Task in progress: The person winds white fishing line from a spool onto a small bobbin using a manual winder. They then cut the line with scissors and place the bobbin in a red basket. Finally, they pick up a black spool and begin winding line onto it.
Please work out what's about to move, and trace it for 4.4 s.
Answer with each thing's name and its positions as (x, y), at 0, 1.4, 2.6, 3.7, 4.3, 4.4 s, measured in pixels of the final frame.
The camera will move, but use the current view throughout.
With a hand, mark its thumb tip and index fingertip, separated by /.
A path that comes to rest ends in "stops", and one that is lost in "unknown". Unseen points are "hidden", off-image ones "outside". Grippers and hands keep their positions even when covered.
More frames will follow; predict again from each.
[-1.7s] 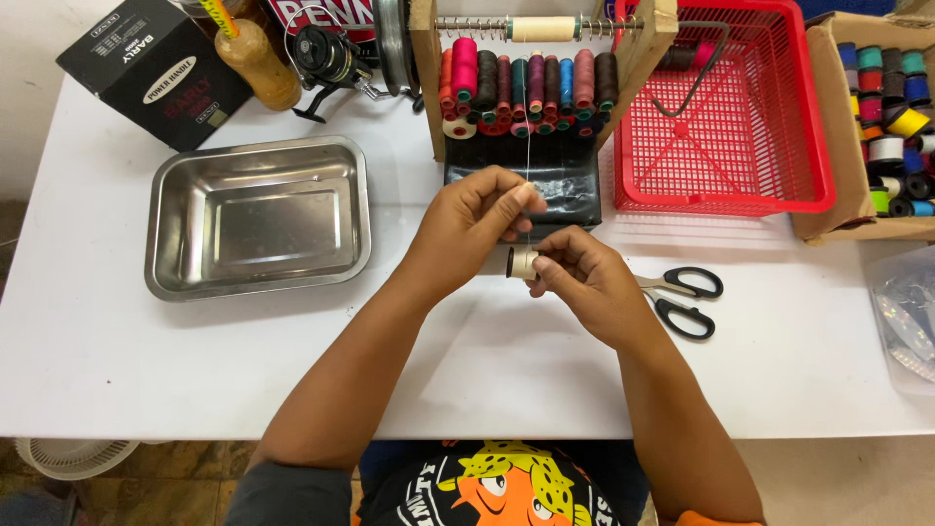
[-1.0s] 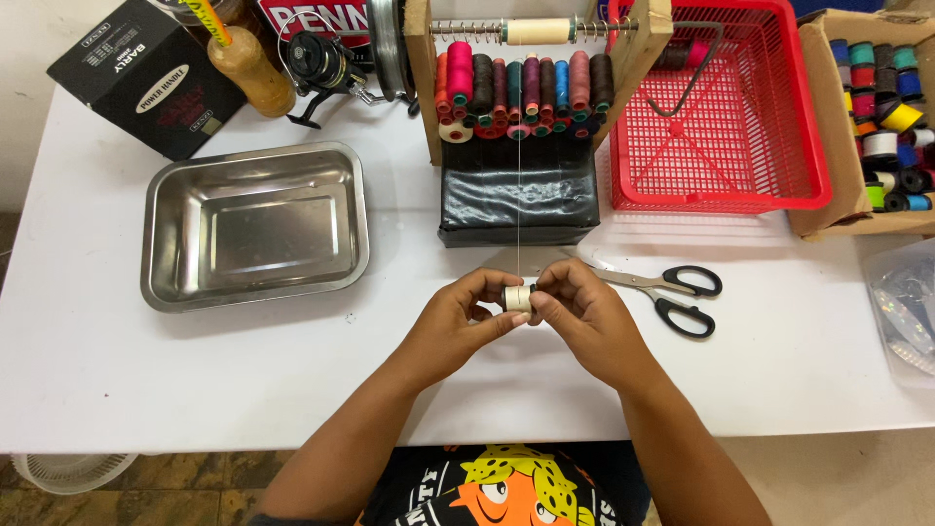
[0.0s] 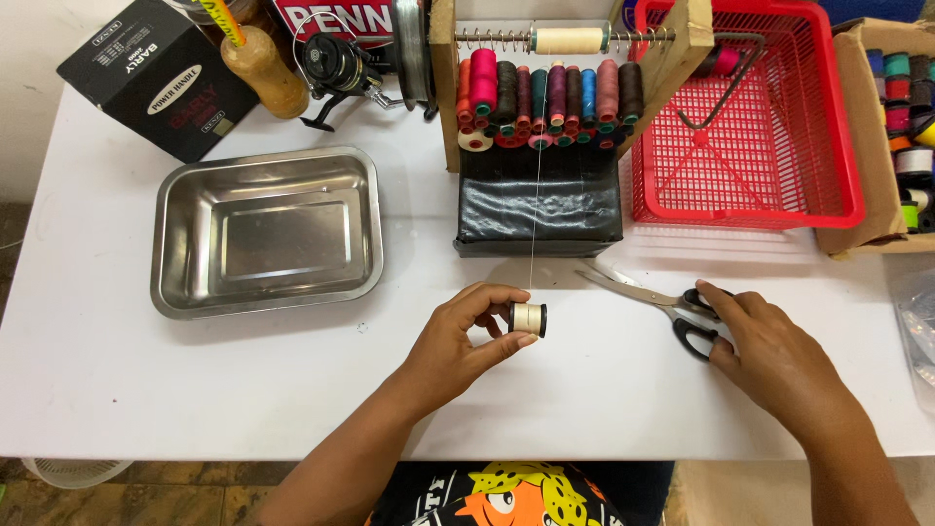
small bobbin wound with cream line: (527, 319) (528, 328) (508, 300) (740, 184) (755, 58) (749, 50)
black-handled scissors: (671, 305) (646, 334) (570, 312) (559, 326) stops
strand of white line: (536, 212) (541, 209) (506, 176) stops
left hand: (527, 341)/(528, 302) (525, 347)/(525, 304) (511, 323)/(492, 281) (573, 334)/(547, 285) (572, 326)/(564, 279) (572, 328)/(566, 279)
right hand: (722, 347)/(705, 286) (669, 388)/(631, 333) (594, 339)/(580, 319) (729, 210)/(766, 171) (750, 62)/(775, 45) (743, 55)/(769, 36)

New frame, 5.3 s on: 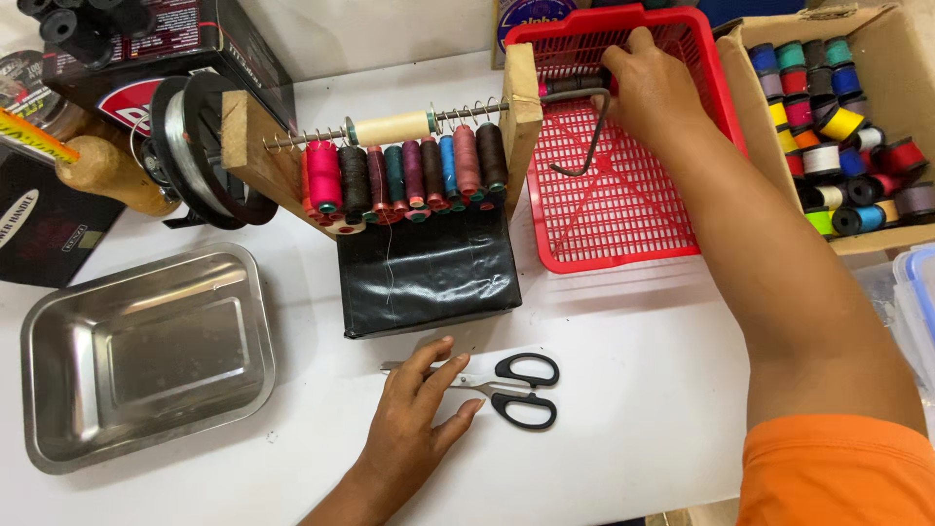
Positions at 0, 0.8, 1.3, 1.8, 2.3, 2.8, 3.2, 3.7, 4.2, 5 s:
empty black plastic spool: hidden hidden hidden (91, 71) (11, 91) (128, 299) (199, 355) (212, 354) (240, 325) (309, 312)
strand of white line: (389, 256) (389, 256) (389, 256) (389, 256) (389, 256) (389, 256) (388, 250) (388, 242) (372, 269) (403, 257)
left hand: (477, 401)/(463, 357) (436, 415)/(423, 379) (31, 161)/(31, 161) (118, 72)/(78, 46) (15, 76)/outside (165, 311)/(92, 282) (230, 375)/(170, 323) (238, 388)/(210, 319) (255, 356)/(237, 284) (295, 336)/(313, 249)
right hand: (595, 97)/(606, 61) (594, 94)/(601, 61) (714, 246)/(721, 227) (666, 299)/(668, 285) (674, 304)/(673, 288) (481, 351)/(474, 329) (392, 289)/(354, 281) (384, 295)/(376, 295) (364, 325)/(351, 327) (413, 330)/(404, 326)

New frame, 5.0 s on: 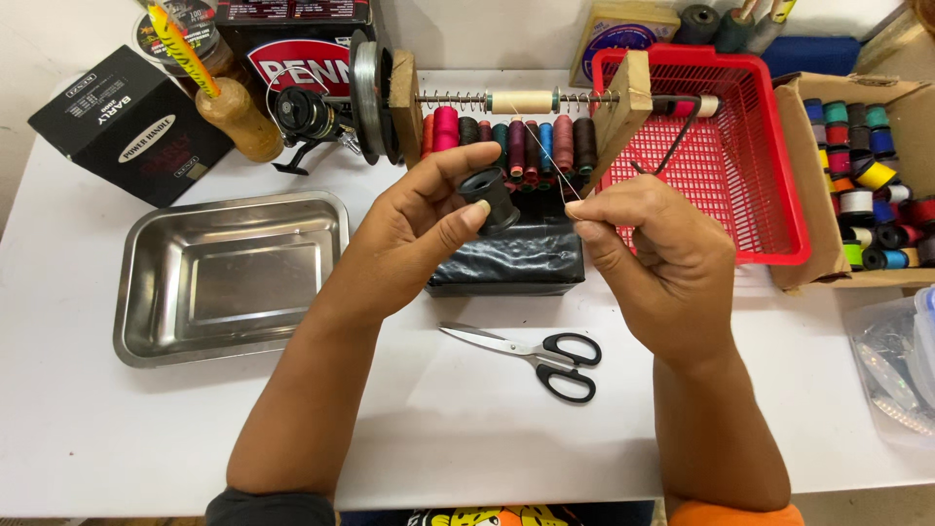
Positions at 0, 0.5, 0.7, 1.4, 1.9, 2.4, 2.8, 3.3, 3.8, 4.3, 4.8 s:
empty black plastic spool: (489, 199) (530, 252) (532, 244) (529, 244) (525, 251) (526, 246) (521, 244) (545, 287) (537, 253) (570, 256) (540, 248)
strand of white line: (560, 175) (561, 180) (541, 180) (531, 187) (531, 189) (535, 187) (539, 179) (539, 176) (520, 188) (513, 215) (529, 214)
left hand: (483, 211)/(498, 153) (523, 280)/(525, 233) (525, 279)/(523, 226) (526, 268)/(530, 220) (522, 276)/(523, 227) (523, 278)/(520, 223) (523, 274)/(519, 223) (539, 315)/(552, 260) (534, 281)/(536, 218) (497, 248)/(524, 216) (521, 302)/(545, 272)
right hand: (580, 219)/(575, 214) (595, 223)/(588, 211) (549, 272)/(560, 207) (531, 270)/(535, 220) (530, 275)/(533, 230) (533, 267)/(532, 224) (558, 249)/(544, 206) (596, 244)/(538, 203) (543, 287)/(564, 221) (579, 280)/(574, 240) (556, 278)/(545, 208)

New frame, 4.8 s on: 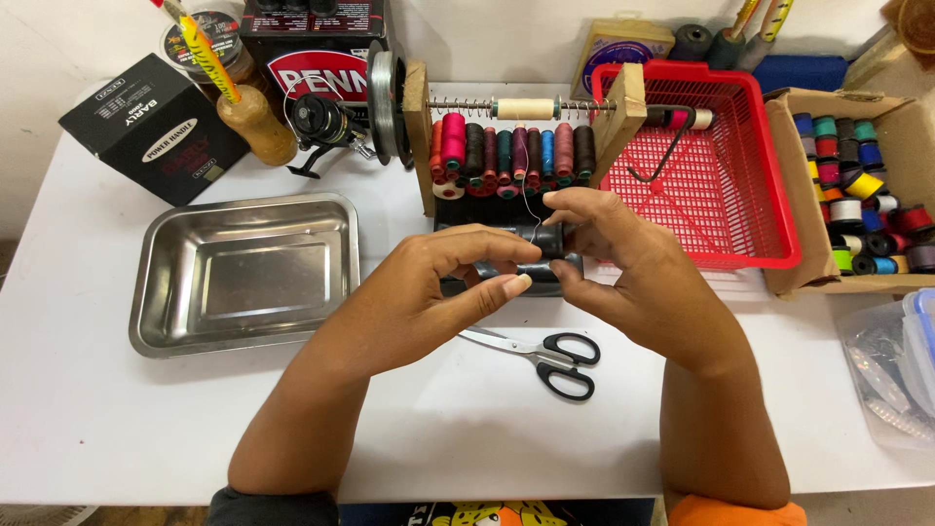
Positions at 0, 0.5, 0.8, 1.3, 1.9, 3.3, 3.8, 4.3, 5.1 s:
empty black plastic spool: (541, 241) (538, 242) (545, 234) (542, 257) (541, 234) (533, 230) (555, 225) (586, 198) (586, 190)
strand of white line: (530, 207) (526, 205) (536, 193) (522, 226) (539, 238) hidden hidden (537, 230) (534, 241)
left hand: (523, 286)/(545, 260) (526, 323)/(544, 288) (490, 317)/(494, 313) (496, 221)/(534, 201) (540, 273)/(540, 205) (533, 280)/(536, 198) (537, 276)/(540, 201) (532, 244)/(536, 233) (531, 251)/(531, 245)
right hand: (556, 270)/(546, 203) (550, 266)/(537, 240) (560, 257)/(548, 227) (557, 278)/(541, 242) (560, 256)/(552, 227) (531, 250)/(544, 222) (555, 243)/(571, 215) (587, 221)/(606, 185) (600, 206)/(602, 174)

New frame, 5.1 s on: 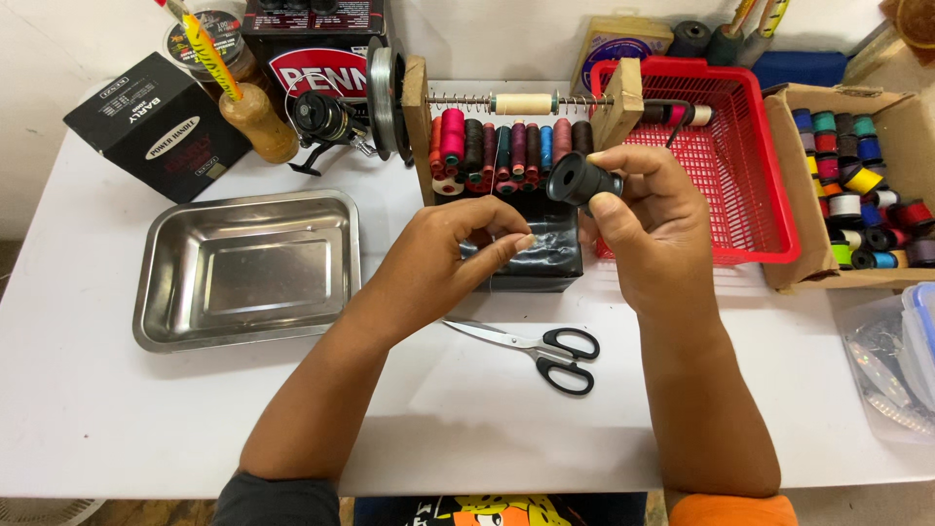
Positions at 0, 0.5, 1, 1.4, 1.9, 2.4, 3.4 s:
empty black plastic spool: (583, 183) (554, 187) (532, 200) (557, 190) (613, 170) (560, 200) (520, 268)
strand of white line: (532, 234) (508, 250) (484, 266) (486, 260) (494, 233) (498, 202) (503, 200)
left hand: (529, 244)/(529, 238) (511, 211)/(525, 206) (513, 222)/(525, 188) (471, 181)/(507, 188) (501, 245)/(479, 235) (495, 218)/(497, 223) (506, 220)/(510, 226)
right hand: (597, 199)/(599, 167) (549, 213)/(591, 161) (532, 232)/(573, 159) (551, 221)/(576, 175) (609, 203)/(607, 159) (561, 223)/(567, 181) (505, 283)/(516, 245)

